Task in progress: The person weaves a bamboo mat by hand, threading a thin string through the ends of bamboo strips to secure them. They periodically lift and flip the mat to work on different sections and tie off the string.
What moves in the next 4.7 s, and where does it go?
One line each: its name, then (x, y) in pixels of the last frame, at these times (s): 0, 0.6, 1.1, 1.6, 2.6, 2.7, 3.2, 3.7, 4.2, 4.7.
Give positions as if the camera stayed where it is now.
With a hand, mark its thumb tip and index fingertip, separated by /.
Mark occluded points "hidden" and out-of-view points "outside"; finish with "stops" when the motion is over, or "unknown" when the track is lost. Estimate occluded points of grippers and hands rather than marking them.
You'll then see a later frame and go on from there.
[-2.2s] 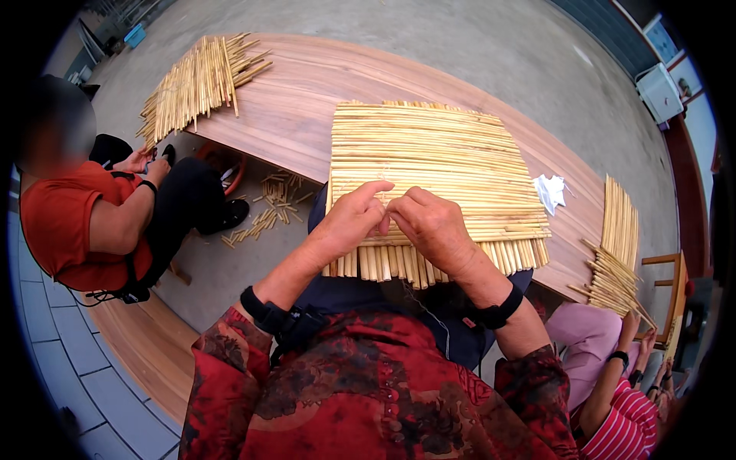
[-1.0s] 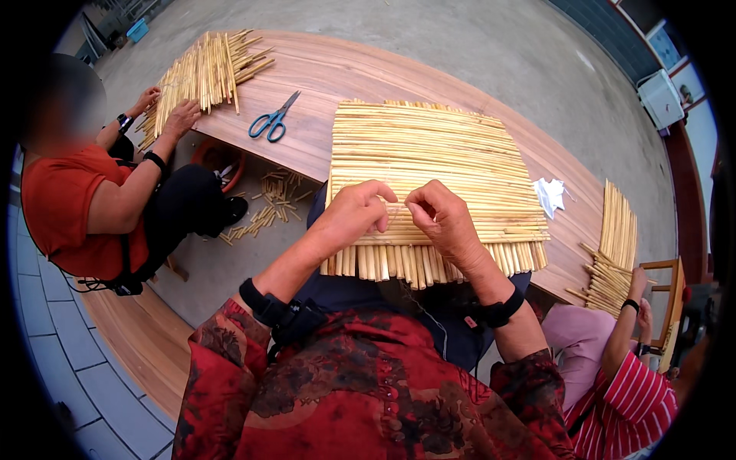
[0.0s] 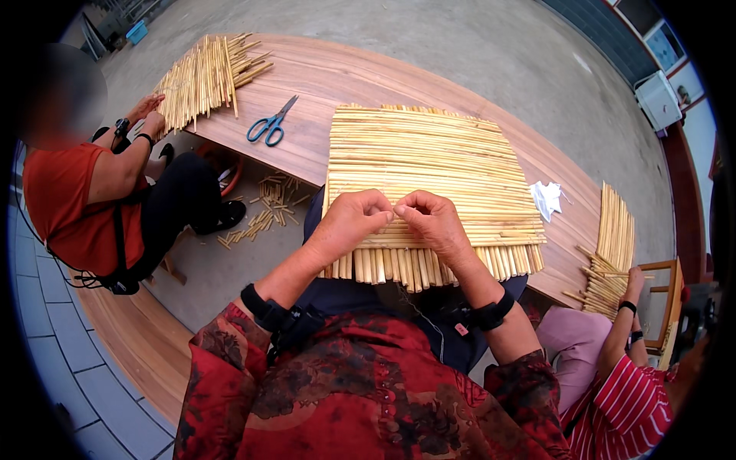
thin white string: (393, 212) (390, 213) (395, 219) (395, 216) (386, 213) (388, 210) (383, 213) (411, 221) (425, 182) (390, 194)
left hand: (388, 216)/(388, 217) (387, 215)/(387, 216) (385, 216)/(382, 213) (378, 218)/(379, 214) (377, 213)/(375, 219) (381, 208)/(379, 215) (382, 205)/(378, 215) (393, 209)/(385, 220) (386, 221)/(390, 222) (374, 201)/(374, 209)
right hand: (397, 208)/(398, 212) (400, 210)/(401, 213) (409, 216)/(406, 226) (409, 209)/(407, 216) (396, 208)/(395, 206) (401, 207)/(400, 200) (386, 222)/(392, 214) (455, 224)/(447, 234) (475, 138)/(471, 140) (415, 170)/(412, 159)

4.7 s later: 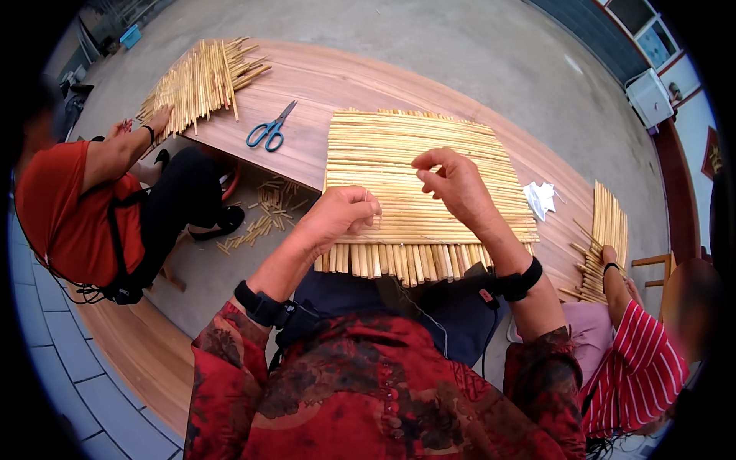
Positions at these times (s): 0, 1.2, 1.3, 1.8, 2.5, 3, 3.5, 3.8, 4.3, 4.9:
thin white string: (393, 198) (380, 214) (379, 213) (382, 202) (396, 176) (380, 162) (420, 304) (417, 305) (410, 296) (415, 296)
left hand: (378, 205)/(378, 213) (360, 182)/(373, 196) (360, 183)/(374, 196) (362, 188)/(379, 194) (371, 190)/(383, 200) (378, 192)/(383, 201) (372, 171)/(377, 181) (365, 170)/(370, 180) (364, 171)/(369, 181) (371, 188)/(374, 198)
right hand: (418, 175)/(414, 164) (401, 206)/(398, 199) (389, 221)/(385, 207) (390, 194)/(386, 208) (419, 123)/(412, 134) (402, 121)/(395, 111) (433, 282)/(426, 274) (399, 281)/(389, 275) (384, 271)/(383, 272) (411, 254)/(407, 255)

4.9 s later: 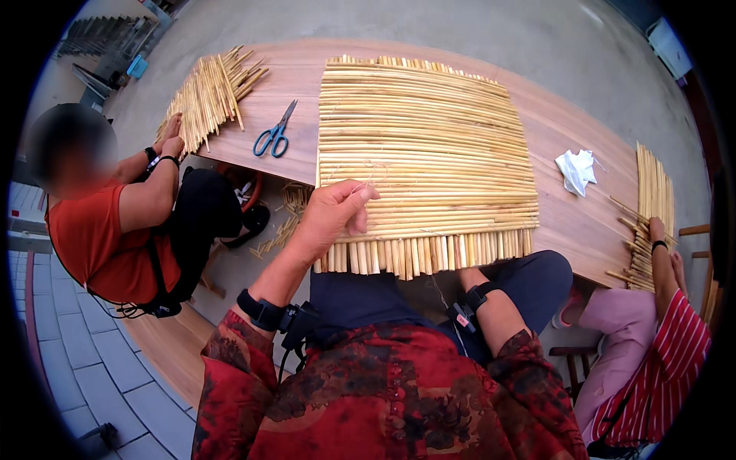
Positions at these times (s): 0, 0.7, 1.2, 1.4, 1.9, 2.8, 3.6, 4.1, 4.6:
thin white string: (439, 292) (437, 295) (436, 289) (434, 291) (433, 292) (428, 302) (362, 213) (357, 215) (348, 207)
left hand: (367, 186)/(374, 195) (374, 190)/(380, 198) (368, 185)/(377, 197) (366, 180)/(374, 194) (362, 169)/(368, 181) (356, 160)/(362, 174) (364, 173)/(367, 180) (355, 170)/(362, 176) (353, 160)/(361, 168)
right hand: (440, 242)/(437, 243) (432, 234)/(429, 233) (433, 231)/(430, 229) (433, 233)/(430, 231) (437, 230)/(433, 229) (404, 261)/(399, 263) (445, 255)/(449, 238) (499, 273)/(499, 273) (544, 288)/(543, 291)

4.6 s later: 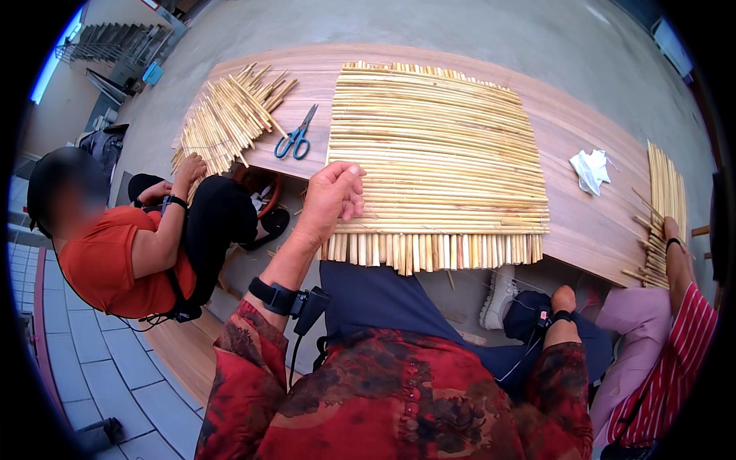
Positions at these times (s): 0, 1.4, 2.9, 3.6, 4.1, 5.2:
thin white string: (361, 210) (347, 194) (343, 194) (362, 199) (364, 200) (364, 192)
left hand: (355, 166)/(364, 174) (355, 162)/(360, 166) (341, 157)/(348, 163) (352, 166)/(358, 172) (351, 171)/(359, 177) (362, 191)/(366, 188)
right hand: (559, 291)/(559, 294) (539, 267)/(539, 266) (434, 239)/(432, 219) (417, 248)/(419, 226) (426, 246)/(426, 228) (435, 255)/(437, 240)

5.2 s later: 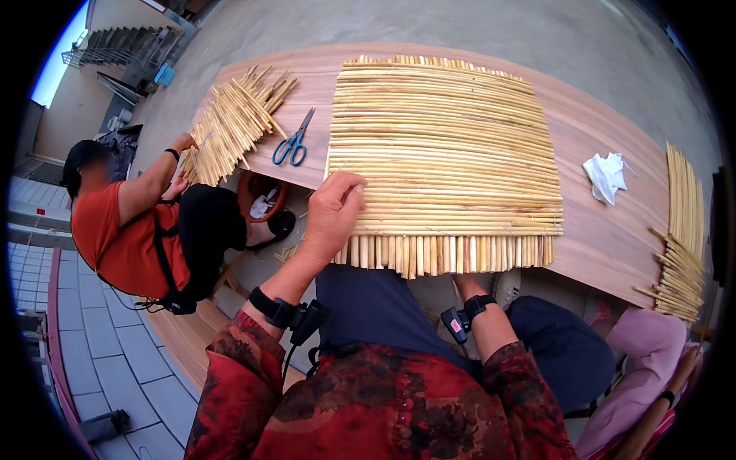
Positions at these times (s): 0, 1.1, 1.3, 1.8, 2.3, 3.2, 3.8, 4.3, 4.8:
woven bamboo mat: (444, 160) (465, 147) (444, 153) stops
thin white string: (368, 195) (455, 292) (450, 315) (436, 308) (432, 308) (433, 313) (429, 320) (428, 318) (433, 322)
left hand: (361, 189)/(365, 186) (365, 225)/(387, 193) (369, 248)/(386, 219) (429, 313)/(433, 309) (428, 313)/(428, 312) (432, 317)/(432, 317) (427, 320)/(427, 320) stops
right hand: (441, 264)/(443, 248) (459, 301)/(450, 306) (456, 325)/(444, 325) (436, 321)/(433, 323) (433, 319)/(432, 321) (435, 325)/(435, 319) (445, 313)/(438, 315) (434, 323)/(431, 327) (453, 316)/(446, 319)

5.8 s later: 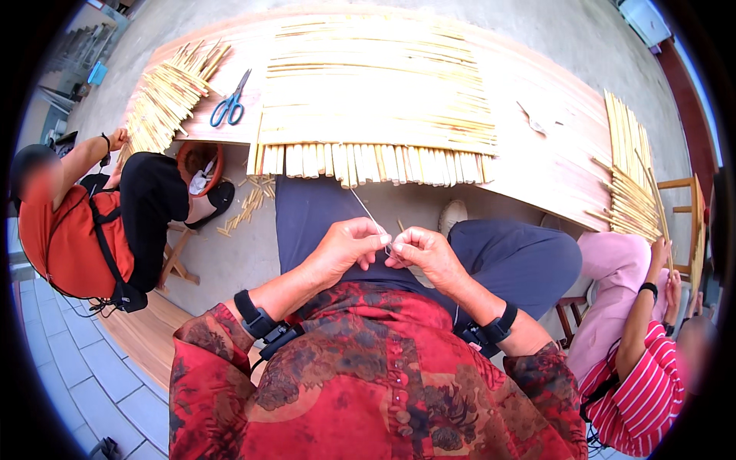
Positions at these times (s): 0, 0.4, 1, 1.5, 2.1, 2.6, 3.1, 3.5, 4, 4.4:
thin white string: (386, 239) (386, 246) (362, 256) hidden hidden hidden hidden hidden hidden hidden
left hand: (385, 239)/(386, 242) (372, 253)/(370, 257) (349, 272)/(345, 270) (285, 185)/(280, 166) (282, 139)/(267, 103) (305, 149)/(308, 142) (306, 145)/(303, 140) (301, 141)/(306, 131) (306, 140)/(308, 134) (308, 149)/(309, 145)
right hand: (396, 243)/(394, 249) (412, 227)/(414, 227) unknown

